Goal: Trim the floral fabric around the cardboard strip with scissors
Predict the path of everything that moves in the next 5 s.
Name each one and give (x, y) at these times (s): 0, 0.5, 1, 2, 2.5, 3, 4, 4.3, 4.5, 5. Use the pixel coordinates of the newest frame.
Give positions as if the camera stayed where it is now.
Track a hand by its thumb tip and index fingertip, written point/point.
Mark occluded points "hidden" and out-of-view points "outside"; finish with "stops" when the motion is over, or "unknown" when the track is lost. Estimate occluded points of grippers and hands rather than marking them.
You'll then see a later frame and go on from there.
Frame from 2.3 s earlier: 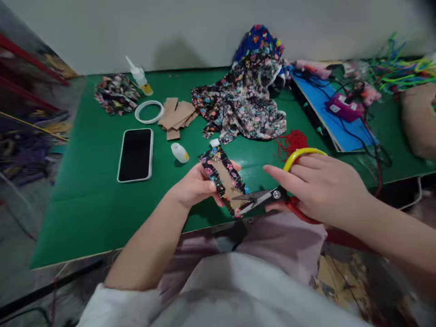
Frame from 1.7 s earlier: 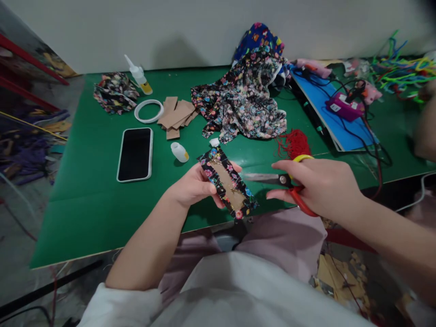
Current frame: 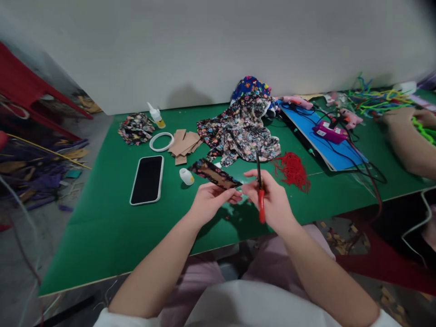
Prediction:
scissors with red and yellow handles: (260, 187) (282, 200) (285, 196) (287, 178) (286, 181) (280, 193) (267, 163) (253, 177) (247, 178) (251, 177)
floral fabric-covered cardboard strip: (215, 175) (194, 178) (201, 180) (204, 183) (207, 184) (204, 186) (187, 164) (197, 162) (200, 162) (203, 166)
left hand: (237, 190)/(239, 193) (228, 201)/(233, 209) (234, 206)/(237, 211) (229, 201)/(228, 206) (231, 203)/(230, 208) (229, 202)/(229, 207) (214, 173)/(218, 180) (221, 181)/(223, 188) (225, 184)/(226, 189) (230, 189)/(234, 196)
right hand: (242, 186)/(245, 177) (267, 212)/(276, 173) (279, 198)/(279, 168) (294, 168)/(262, 177) (290, 177)/(261, 181) (291, 211)/(253, 189) (254, 176)/(266, 172) (240, 192)/(253, 174) (241, 189)/(253, 173) (249, 185)/(258, 172)

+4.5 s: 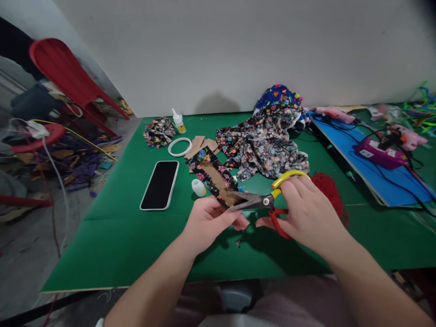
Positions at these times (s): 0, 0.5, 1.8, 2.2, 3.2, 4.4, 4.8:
scissors with red and yellow handles: (269, 202) (274, 201) (279, 200) (287, 200) (277, 206) (281, 212) (281, 211)
floral fabric-covered cardboard strip: (216, 178) (219, 183) (224, 186) (220, 184) (227, 187) (233, 189) (233, 189)
left hand: (242, 209)/(243, 214) (249, 219)/(252, 226) (253, 222)/(257, 229) (247, 212)/(249, 216) (254, 221)/(255, 229) (253, 228)/(255, 238) (252, 228)/(256, 238)
right hand: (261, 215)/(277, 196) (270, 211)/(284, 196) (285, 200)/(295, 203) (272, 209)/(292, 200) (277, 213)/(271, 188) (278, 213)/(272, 193) (285, 208)/(274, 192)

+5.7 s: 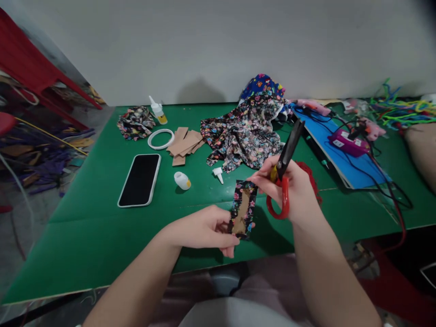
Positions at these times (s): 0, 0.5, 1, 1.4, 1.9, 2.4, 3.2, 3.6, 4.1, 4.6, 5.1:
scissors with red and yellow handles: (281, 171) (298, 166) (273, 172) (278, 192) (262, 193) (265, 196) (283, 183) (287, 186) (279, 185) (263, 191) (263, 193)
floral fabric-covered cardboard strip: (243, 210) (244, 191) (218, 198) (197, 187) (200, 192) (203, 196) (228, 202) (224, 195) (207, 178) stops
left hand: (242, 245)/(237, 250) (224, 221)/(231, 169) (240, 211)/(228, 172) (210, 196)/(203, 163) (219, 207)/(212, 168) (220, 216)/(217, 174) (236, 215)/(230, 175) (244, 212)/(247, 204) (213, 191)/(217, 201) (217, 193)/(219, 203) (219, 192)/(221, 201)
right hand: (251, 177)/(262, 172) (269, 170)/(280, 166) (247, 175)/(258, 172) (251, 211)/(260, 173) (248, 208)/(257, 177) (259, 197)/(258, 176) (254, 188)/(265, 183) (255, 188)/(270, 185) (260, 192)/(269, 170) (260, 191)/(259, 173) (260, 192)/(258, 175)

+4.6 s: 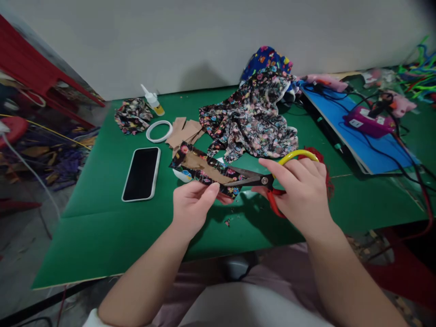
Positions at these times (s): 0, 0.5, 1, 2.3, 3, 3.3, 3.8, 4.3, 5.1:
scissors with red and yellow handles: (267, 181) (267, 183) (266, 183) (266, 184) (269, 180) (288, 170) (280, 171) (268, 185) (264, 189)
floral fabric-covered cardboard strip: (206, 172) (207, 171) (208, 170) (208, 170) (211, 170) (220, 170) (228, 191) (199, 180) (202, 186)
left hand: (216, 185)/(220, 195) (217, 184)/(221, 194) (217, 185)/(221, 194) (217, 184)/(222, 192) (218, 184)/(221, 193) (227, 185)/(231, 195) (238, 216)/(236, 175) (217, 194)/(203, 160) (219, 207)/(208, 167)
right hand: (264, 181)/(262, 161) (263, 183)/(261, 164) (271, 180)/(261, 166) (259, 186)/(258, 164) (264, 180)/(262, 169) (257, 180)/(265, 173) (257, 183)/(262, 175) (250, 202)/(263, 169) (251, 198)/(258, 171)

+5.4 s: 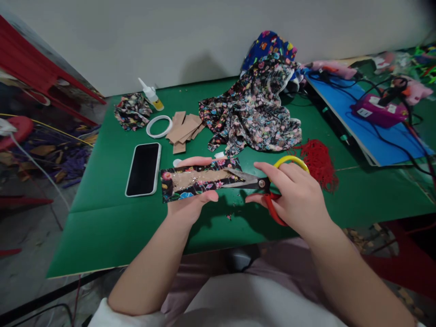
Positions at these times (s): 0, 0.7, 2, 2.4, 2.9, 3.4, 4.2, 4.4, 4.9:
scissors with red and yellow handles: (265, 183) (274, 184) (268, 194) (269, 196) (267, 197) (283, 191) (269, 196) (268, 196) (282, 164)
floral fabric-covered cardboard strip: (201, 179) (198, 178) (201, 181) (202, 180) (201, 179) (200, 180) (201, 181) (200, 181) (205, 170)
left hand: (214, 201)/(204, 160) (212, 196)/(202, 160) (217, 206)/(212, 164) (217, 204)/(214, 166) (212, 202)/(213, 167) (209, 203)/(211, 167) (217, 206)/(213, 168) (214, 204)/(213, 167) (219, 180)/(210, 155)
right hand: (251, 193)/(257, 166) (258, 192)/(262, 169) (254, 220)/(258, 169) (253, 219)/(256, 171) (252, 212)/(256, 175) (258, 230)/(263, 166) (255, 210)/(257, 176) (256, 206)/(256, 176) (267, 176)/(274, 151)

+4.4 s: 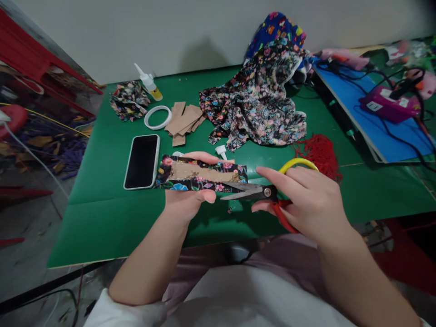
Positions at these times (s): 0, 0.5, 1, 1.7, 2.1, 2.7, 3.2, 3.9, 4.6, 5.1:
scissors with red and yellow handles: (270, 192) (286, 159) (279, 161) stops
floral fabric-covered cardboard strip: (201, 174) (205, 163) (227, 157) (291, 170) (310, 169) (307, 171) (283, 167) (249, 176) (247, 179) (248, 180)
left hand: (216, 198)/(214, 160) (221, 174)/(211, 147) (238, 168)/(233, 160) (248, 197)/(253, 186) (325, 253)/(299, 206) (280, 205)/(257, 176) (272, 202)/(259, 175) (235, 210)/(225, 183) (146, 221)/(142, 199) (93, 206)/(90, 191)
right hand: (258, 201)/(259, 171) (270, 171)/(278, 145) (286, 167)/(283, 154) (298, 183)/(295, 183) (315, 182)/(311, 182) (312, 185)/(306, 181) (291, 179)/(286, 174) (261, 183)/(263, 176) (255, 188)/(256, 182) (256, 189)/(256, 183)

